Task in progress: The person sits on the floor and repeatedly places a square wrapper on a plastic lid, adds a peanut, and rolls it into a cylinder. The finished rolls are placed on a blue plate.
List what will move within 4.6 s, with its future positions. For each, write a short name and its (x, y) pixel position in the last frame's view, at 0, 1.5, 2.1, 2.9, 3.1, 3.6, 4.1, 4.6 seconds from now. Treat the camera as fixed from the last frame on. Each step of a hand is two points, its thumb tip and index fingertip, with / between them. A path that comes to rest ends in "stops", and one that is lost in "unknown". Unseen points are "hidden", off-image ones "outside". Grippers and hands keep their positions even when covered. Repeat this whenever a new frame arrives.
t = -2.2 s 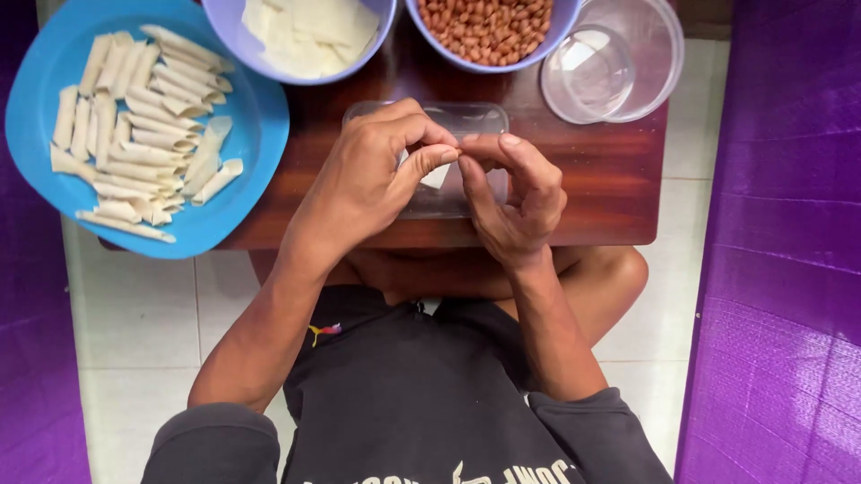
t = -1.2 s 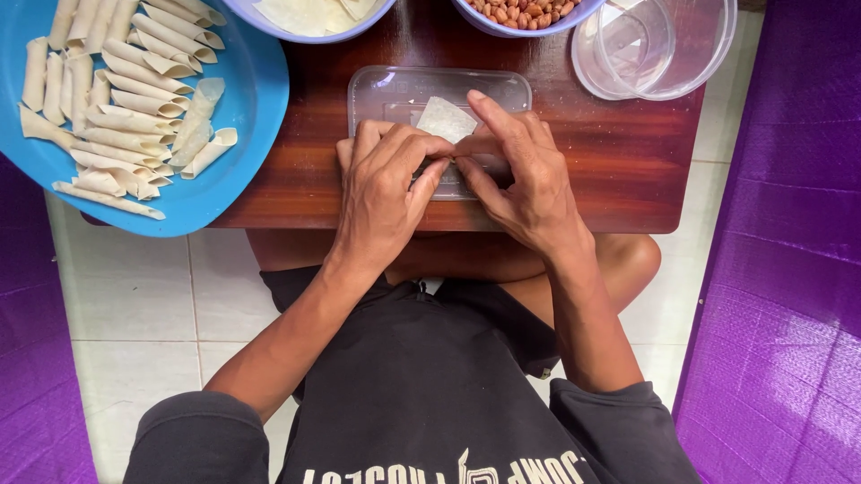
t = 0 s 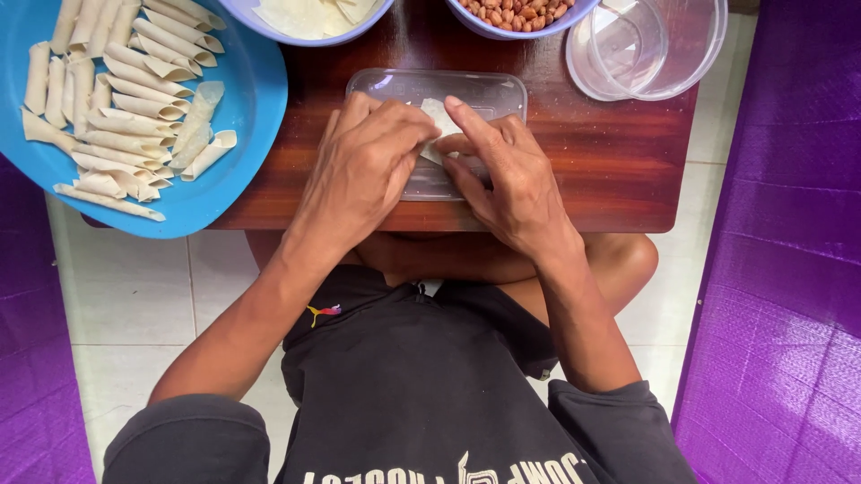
white square pastry wrapper: (439, 128) (444, 143) (447, 124) (448, 124) (450, 123) (460, 120) (475, 120) (481, 121)
left hand: (419, 140)/(434, 144) (413, 172)/(425, 149) (439, 168)/(436, 156) (447, 154)/(435, 162) (442, 155)/(439, 159) (447, 156)/(444, 152) (458, 155)/(453, 149) (459, 148)/(454, 144)
right hand: (450, 159)/(450, 99) (497, 133)/(529, 82) (462, 150)/(472, 104) (457, 159)/(467, 104) (458, 156)/(474, 93) (460, 156)/(485, 85) (470, 156)/(504, 91) (475, 154)/(498, 96)

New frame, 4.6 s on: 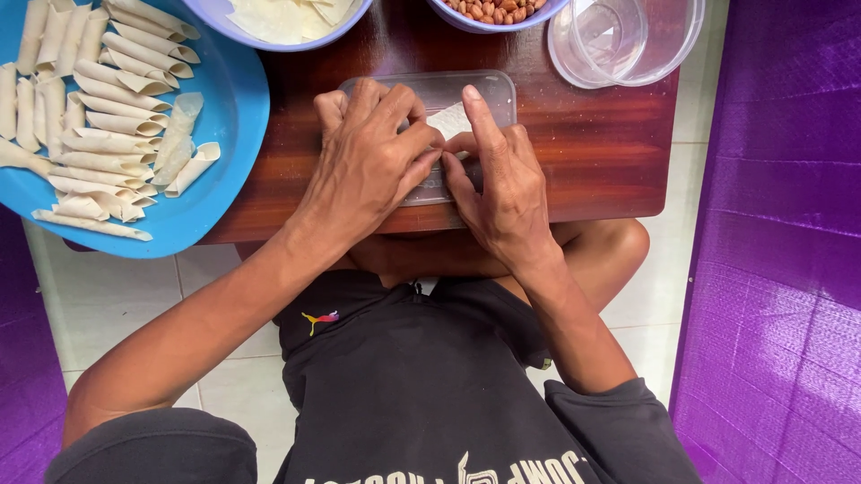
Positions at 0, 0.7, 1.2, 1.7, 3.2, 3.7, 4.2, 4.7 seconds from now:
white square pastry wrapper: (449, 125) (457, 128) (462, 124) (465, 118) (483, 123) (485, 120) (486, 121) (480, 116)
left hand: (436, 151)/(430, 147) (446, 150)/(439, 144) (446, 143)/(437, 137) (447, 139)/(442, 129) (469, 127)/(461, 118) (472, 120)/(463, 114) (474, 113)/(469, 110) (464, 105)/(468, 98)
right hand: (454, 155)/(470, 96) (456, 147)/(481, 94) (460, 146)/(484, 87) (462, 146)/(488, 88) (472, 128)/(510, 71) (475, 130)/(517, 69) (475, 127)/(518, 67) (480, 118)/(537, 56)

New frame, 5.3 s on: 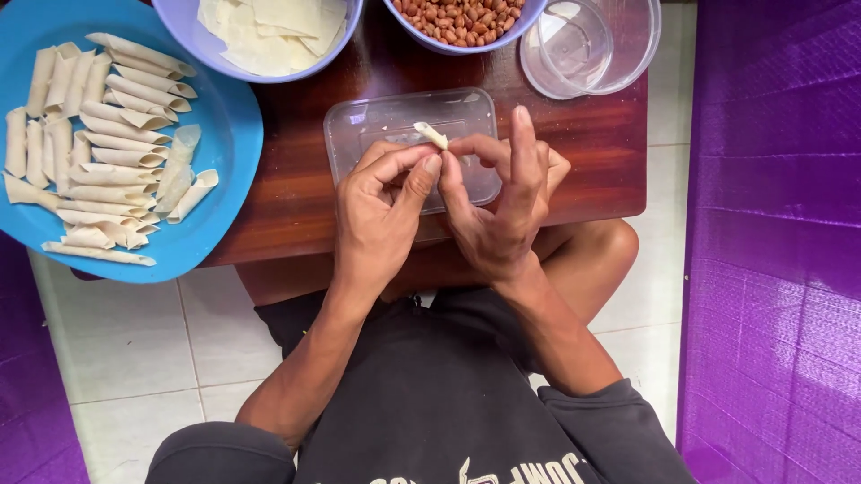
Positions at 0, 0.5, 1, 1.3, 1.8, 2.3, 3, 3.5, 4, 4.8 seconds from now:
white square pastry wrapper: (433, 136) (437, 145) (461, 139) (460, 137) (465, 134) (467, 143) (432, 141) (300, 227) outside (57, 174)
left hand: (439, 167)/(439, 157) (439, 155)/(445, 166) (462, 149)/(465, 159) (459, 147)/(461, 158) (465, 142)/(469, 154) (467, 154)/(472, 164) (446, 150)/(446, 153) (292, 243)/(286, 232) (30, 243)/outside (70, 174)/(59, 166)
right hand: (452, 147)/(519, 116) (491, 145)/(564, 125) (579, 49)/outside (687, 54)/(608, 8) (554, 143)/(546, 94) (536, 148)/(481, 139) (452, 168)/(489, 100) (328, 233)/(324, 110) (109, 198)/(16, 84) (100, 169)/outside

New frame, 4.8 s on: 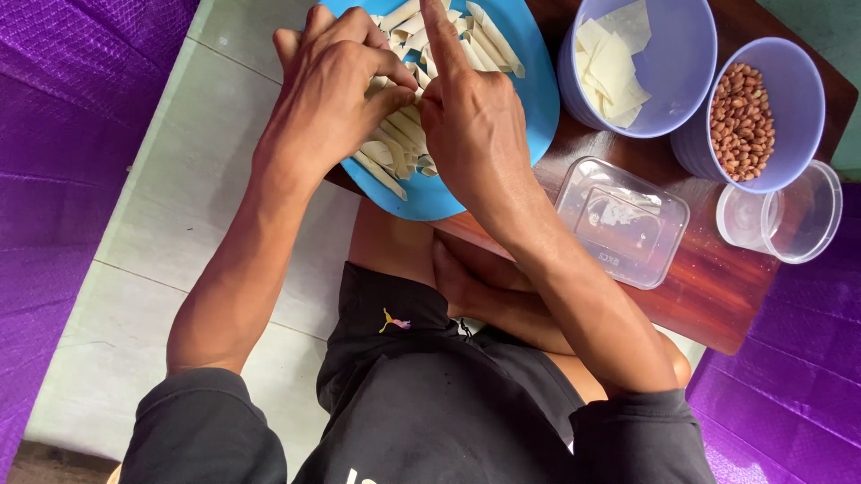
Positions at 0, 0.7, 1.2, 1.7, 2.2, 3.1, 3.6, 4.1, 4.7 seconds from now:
white square pastry wrapper: hidden hidden hidden hidden hidden (783, 229) (667, 244) (671, 247) (653, 251)
left hand: (413, 95)/(410, 84) (407, 95)/(409, 82) (420, 71)/(418, 56) (625, 101)/(640, 92) (598, 78)/(608, 80) (758, 219)/(762, 211) (647, 244)/(661, 220) (651, 214)/(662, 205) (643, 247)/(645, 220)
right hand: (440, 107)/outside (434, 106)/outside (485, 123)/(545, 18) (693, 159)/(701, 175) (709, 173)/(734, 150) (802, 253)/(856, 244) (700, 264)/(736, 247) (670, 253)/(724, 226) (667, 264)/(707, 244)

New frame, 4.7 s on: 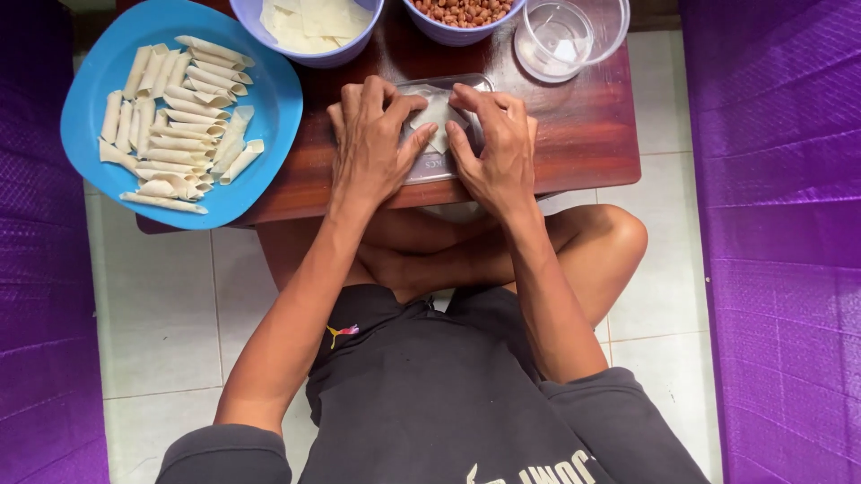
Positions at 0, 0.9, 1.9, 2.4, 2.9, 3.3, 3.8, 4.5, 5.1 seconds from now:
white square pastry wrapper: (435, 122) (431, 117) (438, 107) (434, 114) (433, 110) (433, 110) (438, 112) (442, 97) (446, 95)
left hand: (434, 126)/(421, 103) (433, 130)/(423, 108) (427, 109)/(427, 95) (428, 126)/(423, 107) (423, 113)/(423, 99) outside (434, 119)/(431, 87) (462, 115)/(437, 60) (437, 88)/(437, 58)
right hand: (449, 125)/(456, 86) (443, 116)/(443, 95) (451, 97)/(447, 80) (444, 107)/(448, 82) (453, 97)/(458, 75) outside (471, 27)/outside (451, 98)/(464, 53) (464, 87)/(473, 50)

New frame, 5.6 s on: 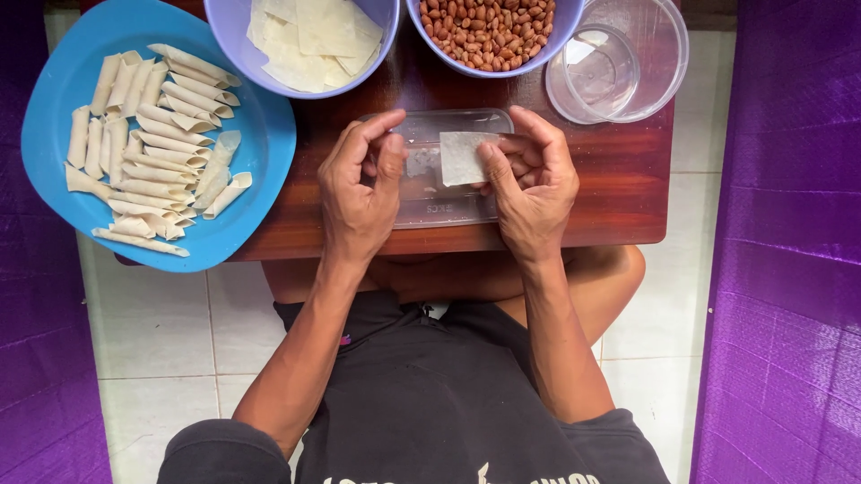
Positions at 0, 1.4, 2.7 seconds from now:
white square pastry wrapper: (467, 157) (430, 165) (432, 188)
left hand: (399, 138)/(407, 110) (423, 176)/(409, 154) (412, 59)/(423, 32)
right hand: (487, 149)/(518, 109) (442, 171)/(458, 117) (478, 19)/outside

